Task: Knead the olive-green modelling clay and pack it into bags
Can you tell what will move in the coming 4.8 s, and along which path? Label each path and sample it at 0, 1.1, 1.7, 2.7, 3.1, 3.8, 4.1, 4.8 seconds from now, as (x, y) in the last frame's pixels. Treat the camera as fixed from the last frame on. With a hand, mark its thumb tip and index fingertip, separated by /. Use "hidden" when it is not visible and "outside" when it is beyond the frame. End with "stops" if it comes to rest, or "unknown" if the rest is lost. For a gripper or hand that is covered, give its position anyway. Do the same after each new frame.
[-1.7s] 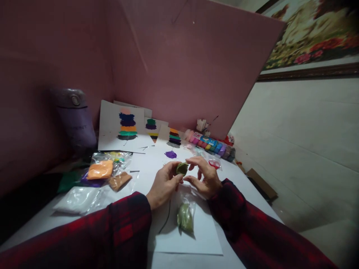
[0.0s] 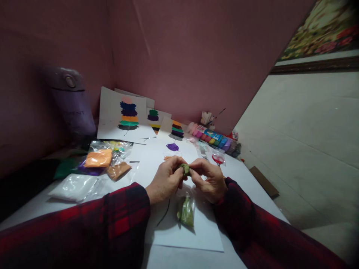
left hand: (187, 168)/(187, 168) (195, 168)/(192, 170) (192, 171)/(186, 174) (191, 166)/(189, 167) (187, 166)/(186, 168) (196, 177)/(190, 169) (191, 171)/(191, 175) (188, 169)/(188, 176)
right hand: (189, 170)/(187, 171) (192, 167)/(190, 168) (192, 172)/(188, 166) (195, 166)/(192, 159) (195, 167)/(192, 171) (194, 171)/(193, 181) (197, 167)/(193, 174) (192, 173)/(191, 170)

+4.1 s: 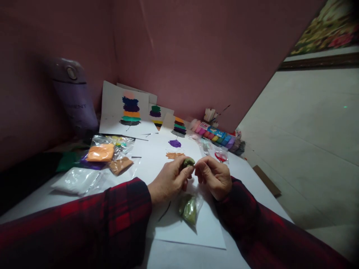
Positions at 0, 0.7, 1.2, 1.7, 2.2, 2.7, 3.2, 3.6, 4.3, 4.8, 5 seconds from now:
right hand: (200, 163)/(196, 171) (195, 169)/(194, 167) (199, 167)/(196, 163) (196, 166)/(194, 164) (196, 167)/(194, 166) (194, 169)/(194, 171) (198, 164)/(195, 166) (195, 165)/(193, 167) (195, 166)/(192, 167) (196, 166)/(193, 166) (194, 168)/(190, 168)

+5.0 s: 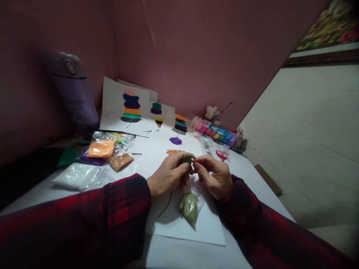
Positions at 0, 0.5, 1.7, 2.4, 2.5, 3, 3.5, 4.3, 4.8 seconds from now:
lump of olive-green modelling clay: (188, 159) (190, 161) (191, 165) (190, 167) (190, 167) (191, 165) (192, 162) (192, 164) (192, 167)
left hand: (194, 164)/(192, 167) (197, 166)/(197, 166) (196, 157)/(198, 173) (194, 157)/(197, 167) (194, 158)/(197, 165) (196, 160)/(199, 164) (197, 165)/(198, 164) (198, 167)/(198, 166) (197, 166)/(192, 168)
right hand: (194, 165)/(191, 164) (194, 164)/(190, 165) (193, 168)/(192, 171) (192, 169)/(191, 171) (192, 170)/(191, 172) (192, 168)/(191, 169) (194, 168)/(190, 169) (193, 169)/(190, 171) (194, 168)/(193, 172)

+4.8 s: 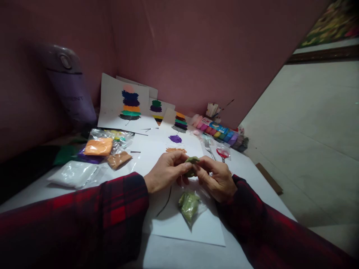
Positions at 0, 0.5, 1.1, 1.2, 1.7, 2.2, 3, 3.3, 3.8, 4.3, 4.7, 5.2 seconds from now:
left hand: (197, 164)/(192, 167) (196, 164)/(195, 160) (197, 160)/(194, 162) (198, 164)/(195, 163) (197, 165)/(192, 156) (199, 173)/(193, 163) (200, 166)/(194, 164) (197, 163)/(192, 161) (196, 161)/(189, 163) (196, 162)/(188, 163) stops
right hand: (194, 167)/(192, 171) (194, 167)/(196, 173) (195, 164)/(195, 170) (195, 163)/(195, 168) (194, 163)/(193, 165) (197, 160)/(198, 168) (198, 161)/(198, 169) (191, 169)/(194, 167) (189, 171)/(191, 167) (188, 174)/(191, 167) stops

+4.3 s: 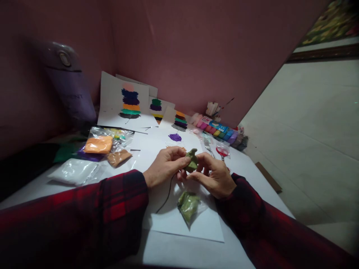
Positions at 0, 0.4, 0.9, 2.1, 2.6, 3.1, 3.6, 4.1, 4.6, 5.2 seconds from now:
left hand: (195, 159)/(188, 161) (196, 160)/(187, 163) (196, 160)/(187, 163) (196, 161)/(186, 163) (196, 161)/(188, 164) (195, 162)/(187, 164) (195, 162)/(187, 164) (195, 162)/(188, 164) (197, 162)/(188, 164) (200, 169)/(191, 161)
right hand: (187, 172)/(191, 165) (188, 171)/(192, 168) (187, 172)/(192, 168) (186, 172)/(193, 169) (188, 171)/(195, 171) (187, 172)/(195, 171) (187, 172)/(194, 171) (188, 173)/(195, 172) (188, 174)/(196, 173) (191, 169)/(194, 168)

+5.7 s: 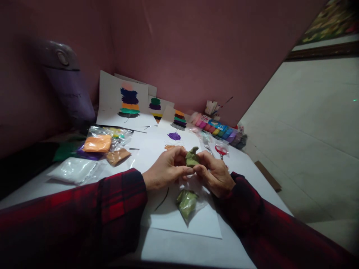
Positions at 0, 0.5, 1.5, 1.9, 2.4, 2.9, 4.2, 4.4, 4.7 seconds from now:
left hand: (198, 170)/(189, 161) (196, 167)/(188, 164) (194, 161)/(191, 159) (195, 160)/(191, 160) (194, 157)/(189, 161) (193, 163)/(189, 161) (194, 158)/(189, 163) (195, 161)/(190, 165) (196, 163)/(193, 163)

